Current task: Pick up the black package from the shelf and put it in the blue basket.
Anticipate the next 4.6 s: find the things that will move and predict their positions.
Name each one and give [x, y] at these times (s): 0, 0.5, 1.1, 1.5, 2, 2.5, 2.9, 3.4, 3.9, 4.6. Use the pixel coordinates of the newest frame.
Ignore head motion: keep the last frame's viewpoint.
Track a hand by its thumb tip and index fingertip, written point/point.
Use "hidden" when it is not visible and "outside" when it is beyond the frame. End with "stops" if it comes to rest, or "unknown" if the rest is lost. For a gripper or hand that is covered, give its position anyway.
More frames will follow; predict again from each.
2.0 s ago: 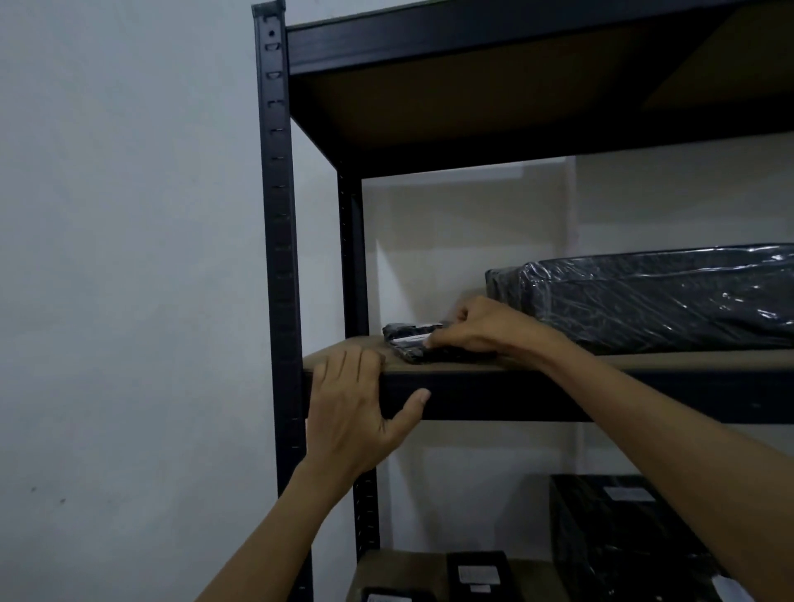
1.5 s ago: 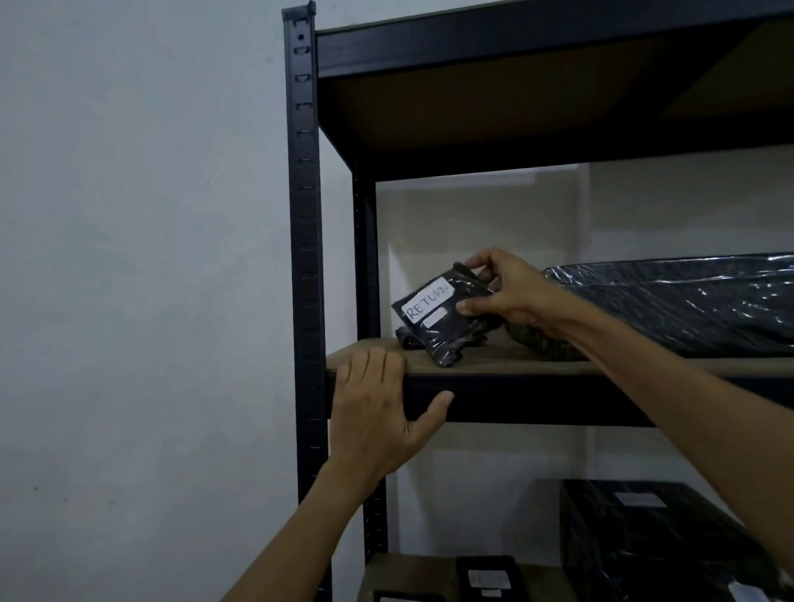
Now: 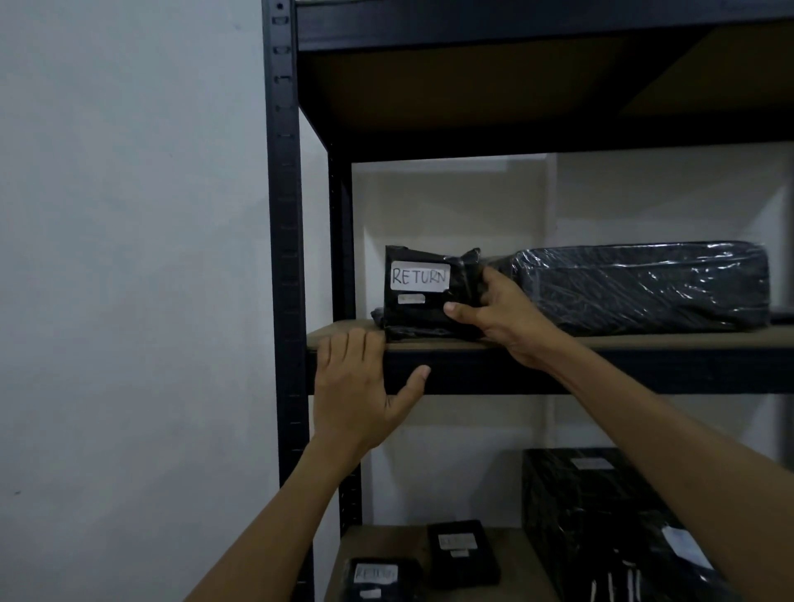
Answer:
small black package with RETURN label: [433, 293] [470, 315] outside hidden hidden hidden hidden outside outside outside
left hand: [418, 360]/[380, 349] [441, 482]/[419, 411] outside unknown
right hand: [441, 311]/[448, 282] [491, 335]/[497, 302] outside unknown

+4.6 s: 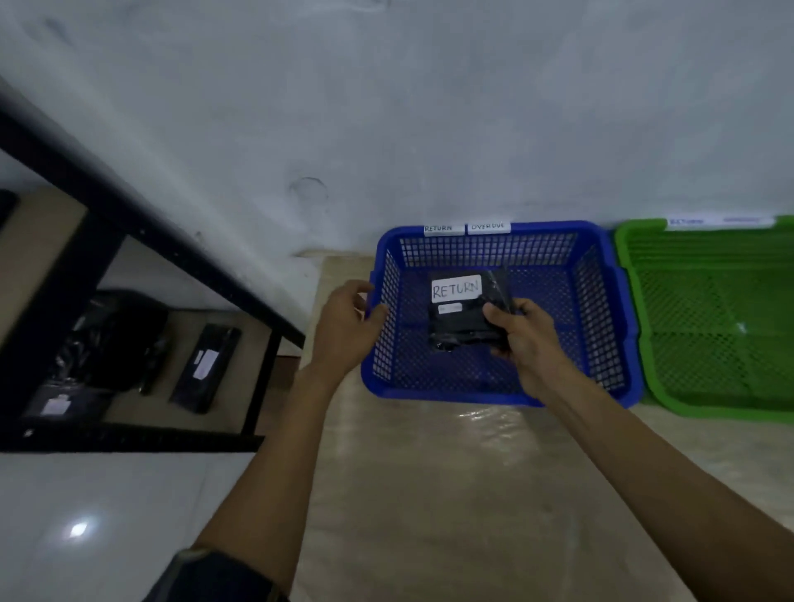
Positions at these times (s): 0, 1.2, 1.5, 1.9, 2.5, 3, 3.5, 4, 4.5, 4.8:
small black package with RETURN label: [469, 308] [429, 292] [427, 292] [430, 291] [430, 291] [430, 291] [430, 291] hidden hidden hidden
left hand: [386, 301]/[374, 286] [383, 291]/[365, 260] [383, 289]/[365, 259] [370, 301]/[359, 281] outside/[71, 598] unknown
right hand: [486, 302]/[494, 304] [422, 311]/[438, 279] [416, 332]/[432, 274] [400, 354]/[408, 325] outside outside unknown

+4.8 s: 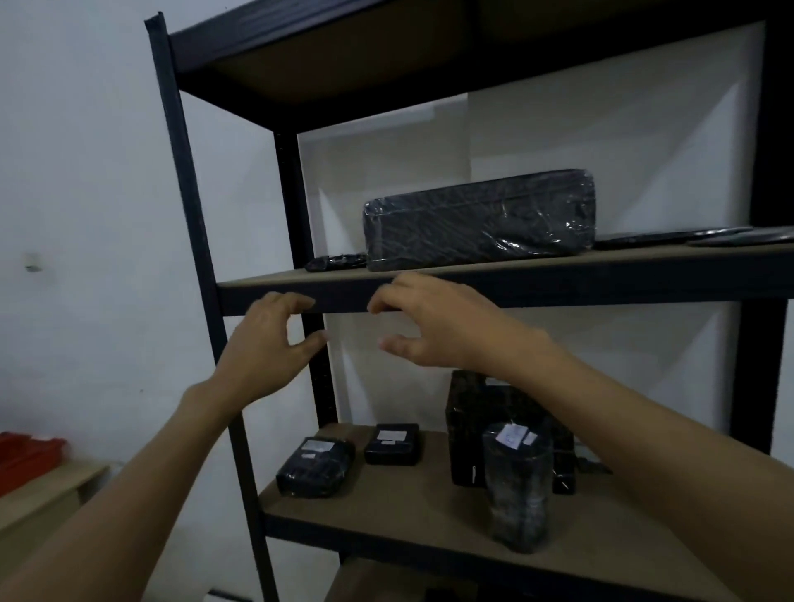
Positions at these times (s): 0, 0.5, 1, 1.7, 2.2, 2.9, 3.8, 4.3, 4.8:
black pouch with orange-lettered RETURN label: [337, 262] [337, 262] [331, 263] [331, 267] [316, 243] [298, 232] [387, 545] hidden hidden
left hand: [327, 334]/[314, 301] [305, 287]/[293, 272] [302, 290]/[289, 288] [300, 288]/[282, 283] [299, 287]/[280, 283] [301, 287]/[278, 284] [310, 545]/[306, 463] outside unknown
right hand: [376, 336]/[363, 301] [305, 270]/[308, 247] [325, 266]/[339, 238] [325, 259]/[345, 254] [333, 234]/[336, 221] [304, 224]/[315, 211] [406, 571]/[435, 539] unknown

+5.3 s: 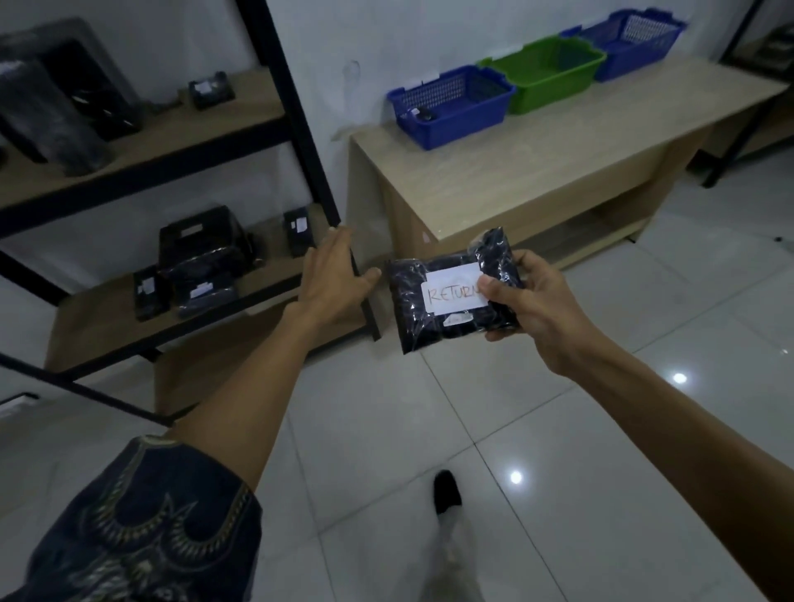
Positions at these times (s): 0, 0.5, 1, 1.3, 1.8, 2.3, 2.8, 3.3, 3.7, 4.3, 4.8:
black pouch with orange-lettered RETURN label: [454, 292] [487, 183] [511, 110] [498, 91] [480, 77] [468, 83] [453, 107] stops
left hand: [380, 266]/[350, 225] [433, 177]/[413, 141] [460, 122]/[439, 104] [460, 100]/[444, 97] [449, 103]/[442, 105] [465, 116]/[450, 122] [469, 116]/[456, 130] [468, 121]/[455, 131] [468, 118]/[455, 131] [469, 116]/[454, 126] [462, 94]/[445, 99]
right hand: [478, 280]/[487, 264] [507, 169]/[513, 165] [524, 99]/[530, 92] [509, 81]/[513, 77] [489, 65]/[492, 63] [473, 72]/[478, 74] [457, 98]/[463, 96] [450, 116]/[448, 105] [450, 115]/[448, 104] [460, 97]/[458, 83] [474, 91]/[472, 91]

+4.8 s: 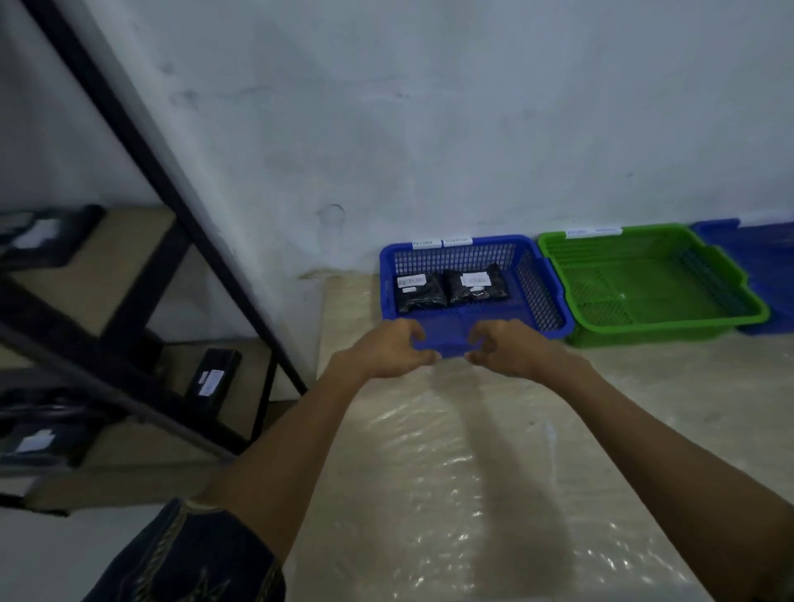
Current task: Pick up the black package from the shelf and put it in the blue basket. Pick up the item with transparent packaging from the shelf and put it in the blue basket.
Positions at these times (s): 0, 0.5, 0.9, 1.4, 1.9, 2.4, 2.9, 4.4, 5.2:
left hand: [439, 356]/[421, 336] [336, 536]/[322, 501] outside unknown
right hand: [465, 356]/[469, 342] [390, 536]/[397, 502] outside outside unknown

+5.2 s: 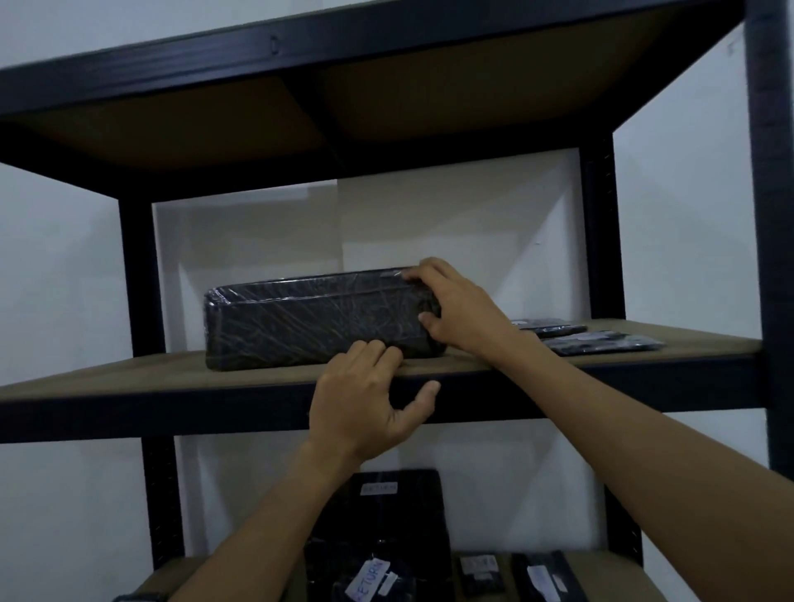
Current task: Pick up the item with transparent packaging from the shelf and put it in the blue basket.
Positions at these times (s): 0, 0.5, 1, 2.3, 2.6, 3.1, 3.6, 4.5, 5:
flat item in transparent wrap with blue RETURN label: [602, 343] [591, 344] [580, 345] [564, 305] [576, 307] [626, 433] hidden hidden hidden
left hand: [428, 373]/[393, 373] [535, 375]/[494, 362] [552, 375]/[508, 364] [514, 326]/[523, 326] [516, 325]/[522, 319] [528, 427]/[531, 426] outside unknown
right hand: [420, 315]/[404, 270] [498, 320]/[501, 285] [557, 327]/[607, 332] [608, 349]/[612, 355] [611, 369]/[615, 353] [690, 575]/[679, 522] unknown

